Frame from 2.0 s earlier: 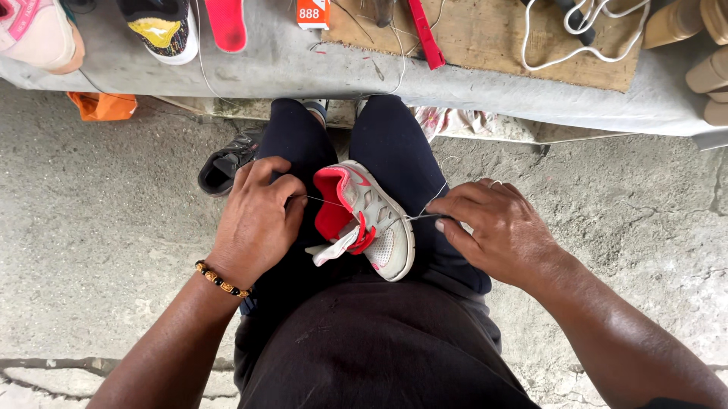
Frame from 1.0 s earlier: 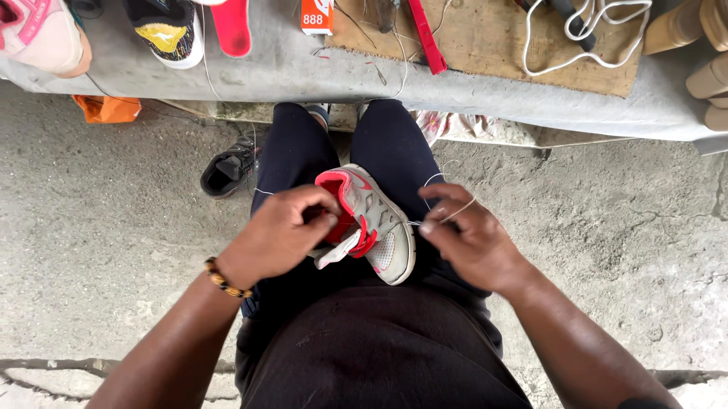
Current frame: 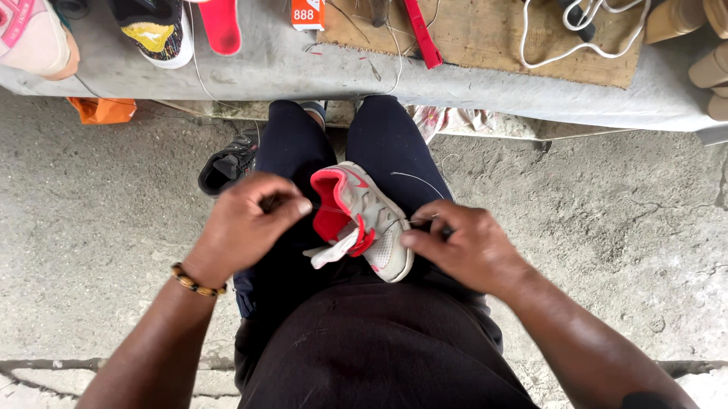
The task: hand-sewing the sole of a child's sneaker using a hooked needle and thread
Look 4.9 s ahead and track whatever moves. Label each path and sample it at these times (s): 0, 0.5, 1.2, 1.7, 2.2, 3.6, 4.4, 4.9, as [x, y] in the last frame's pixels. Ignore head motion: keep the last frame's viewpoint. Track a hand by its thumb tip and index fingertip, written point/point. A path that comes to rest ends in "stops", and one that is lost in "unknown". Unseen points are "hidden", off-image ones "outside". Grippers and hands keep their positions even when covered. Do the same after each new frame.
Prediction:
hooked needle with red and black handle: [432, 228] [462, 231] [433, 240] [423, 238] [409, 238] [415, 236] [447, 222] [440, 226]
white sewing thread: [412, 220] [427, 203] [427, 203] [427, 203] [427, 203] [427, 203] [321, 209] [339, 199]
left hand: [305, 202]/[301, 197] [399, 238]/[400, 220] [398, 248]/[396, 234] [398, 250]/[394, 243] [391, 250]/[386, 242] [394, 237]/[394, 237] [312, 211]/[310, 193] [319, 182]/[318, 180]
right hand: [406, 240]/[415, 224] [465, 234]/[441, 217] [434, 245]/[411, 223] [432, 238]/[418, 236] [420, 248]/[430, 250] [408, 243]/[406, 241] [431, 232]/[426, 224] [424, 238]/[418, 226]

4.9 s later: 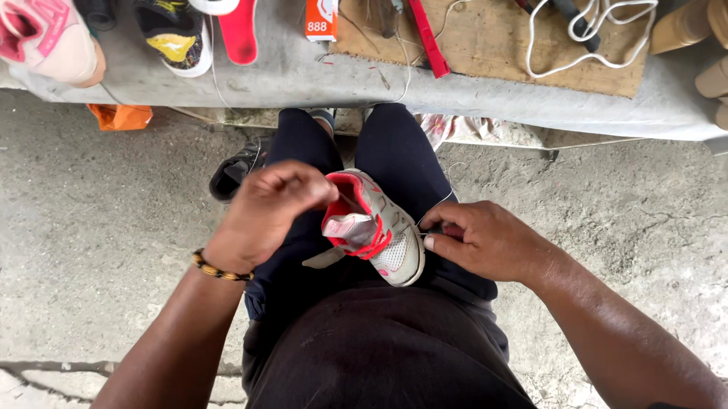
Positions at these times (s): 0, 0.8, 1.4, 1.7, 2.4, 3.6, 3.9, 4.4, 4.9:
hooked needle with red and black handle: [446, 231] [438, 238] [451, 238] [448, 239] [443, 238] [446, 238] [437, 222] [436, 226] [566, 239]
white sewing thread: [348, 202] [439, 209] [437, 211] [437, 213] [433, 214] [436, 212] [426, 220] [428, 226] [448, 218]
left hand: [328, 186]/[328, 184] [380, 241]/[393, 234] [382, 241]/[391, 232] [378, 241]/[388, 234] [375, 239]/[386, 229] [300, 199]/[302, 191] [302, 207]/[299, 185] [309, 206]/[305, 201] [312, 201]/[318, 200]
right hand: [430, 242]/[424, 231] [429, 242]/[429, 238] [420, 246]/[460, 243] [422, 242]/[448, 242] [446, 239]/[434, 253] [412, 253]/[431, 229] [441, 229]/[435, 217] [448, 233]/[439, 221] [581, 226]/[547, 219]

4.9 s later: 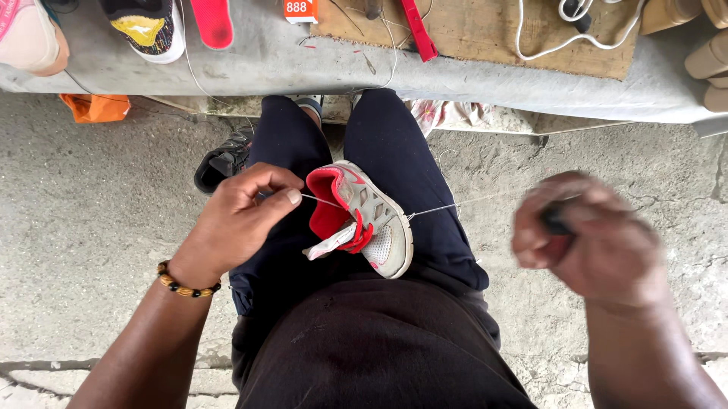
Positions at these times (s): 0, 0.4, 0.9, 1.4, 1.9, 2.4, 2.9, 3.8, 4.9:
hooked needle with red and black handle: [555, 227] [443, 226] [444, 224] [421, 232] [502, 214] [430, 242] [428, 242] [419, 246] [417, 237]
white sewing thread: [435, 209] [413, 214] [419, 216] [417, 223] [428, 206] stops
left hand: [296, 194]/[302, 193] [318, 210]/[321, 206] [347, 222]/[346, 214] [319, 199]/[295, 209] [390, 211]/[378, 234] [403, 250]/[399, 238] [392, 248]/[389, 235] [387, 254]/[388, 239] [390, 246]/[386, 248]
right hand: [571, 213]/[536, 207] [428, 231]/[414, 201] [411, 240]/[413, 200] [393, 237]/[418, 236] [486, 219]/[469, 191] [432, 249]/[412, 227] [432, 248]/[406, 229] [428, 243]/[408, 248] [407, 251]/[403, 248]

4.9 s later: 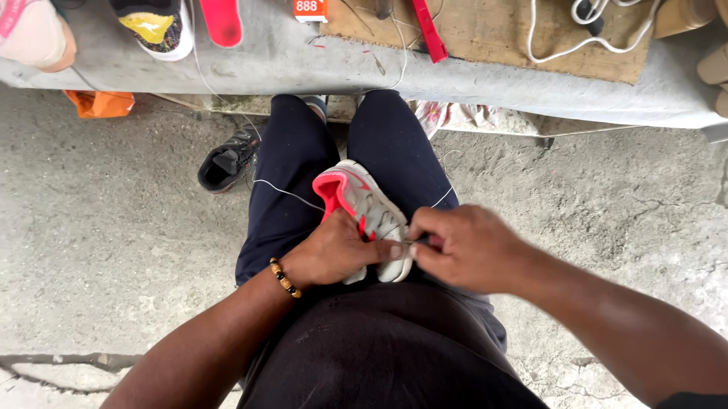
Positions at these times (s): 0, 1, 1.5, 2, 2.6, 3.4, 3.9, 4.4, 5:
hooked needle with red and black handle: [425, 240] [452, 228] [434, 235] [429, 236] [440, 236] [496, 221] [445, 237] [436, 225] [669, 222]
white sewing thread: [441, 199] [346, 193] [444, 206] [443, 206] [434, 213] [450, 218] [436, 209] [431, 224] [457, 220]
left hand: [398, 249]/[393, 250] [295, 164]/[303, 174] [370, 229]/[381, 236] [372, 237]/[379, 234] [379, 225]/[380, 222] [379, 226]/[378, 217] [290, 190]/[276, 189] [291, 185]/[281, 185] [268, 170]/[275, 188]
right hand: [415, 253]/[411, 250] [437, 239]/[431, 229] [431, 239]/[422, 233] [426, 238]/[428, 240] [444, 241]/[432, 249] [504, 211]/[482, 211] [421, 250]/[429, 228] [447, 229]/[439, 220] outside/[703, 123]

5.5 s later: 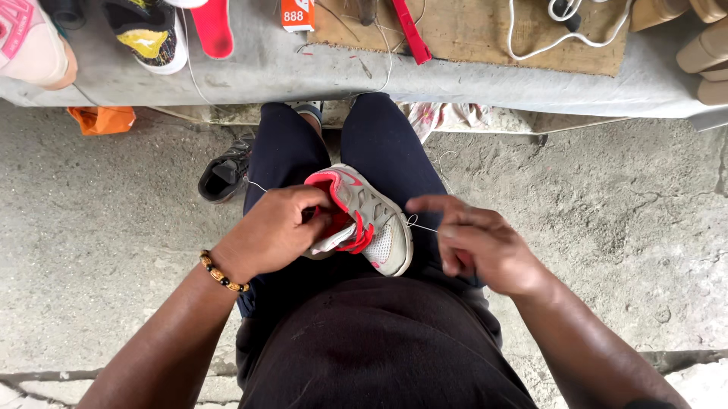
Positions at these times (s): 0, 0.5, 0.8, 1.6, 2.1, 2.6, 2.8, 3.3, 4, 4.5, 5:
hooked needle with red and black handle: [461, 257] [425, 233] [424, 235] [472, 240] [450, 237] [429, 247] [428, 246] [424, 246] [405, 246] [435, 241] [427, 242]
left hand: [332, 222]/[339, 212] [332, 216]/[320, 210] [318, 203]/[294, 212] [324, 211]/[339, 207] [392, 253]/[398, 225] [395, 253]/[396, 242] [394, 251]/[394, 245] [395, 246]/[393, 244] [392, 246]/[385, 249] [395, 258]/[399, 239] [392, 258]/[398, 239]
right hand: [447, 230]/[446, 263] [393, 243]/[421, 234] [394, 239]/[421, 241] [437, 250]/[440, 225] [452, 251]/[434, 239] [427, 253]/[406, 230] [429, 249]/[407, 229] [432, 250]/[408, 233] [418, 256]/[424, 257] [434, 253]/[411, 246] [430, 247]/[421, 246]

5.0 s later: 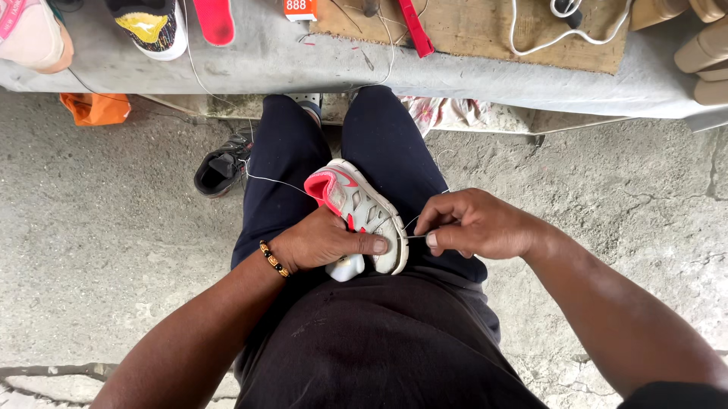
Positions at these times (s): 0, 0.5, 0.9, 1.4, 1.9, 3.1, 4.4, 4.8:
hooked needle with red and black handle: [428, 234] [424, 240] [410, 240] [449, 216] [448, 218] [421, 230] [469, 200] [441, 206]
white sewing thread: [412, 222] [412, 222] [412, 222] [423, 205] [318, 187] [432, 198] [429, 184] [419, 192]
left hand: [392, 250]/[398, 231] [401, 256]/[405, 246] [393, 243]/[395, 235] [320, 164]/[313, 163] [274, 173]/[277, 175] [378, 227]/[386, 217] [368, 200]/[371, 197] [248, 165]/[249, 162]
right hand: [431, 239]/[421, 237] [421, 252]/[419, 247] [405, 255]/[410, 243] [433, 228]/[428, 219] [431, 225]/[424, 219] [421, 232]/[422, 234] [439, 212]/[445, 201] [410, 222]/[429, 203]

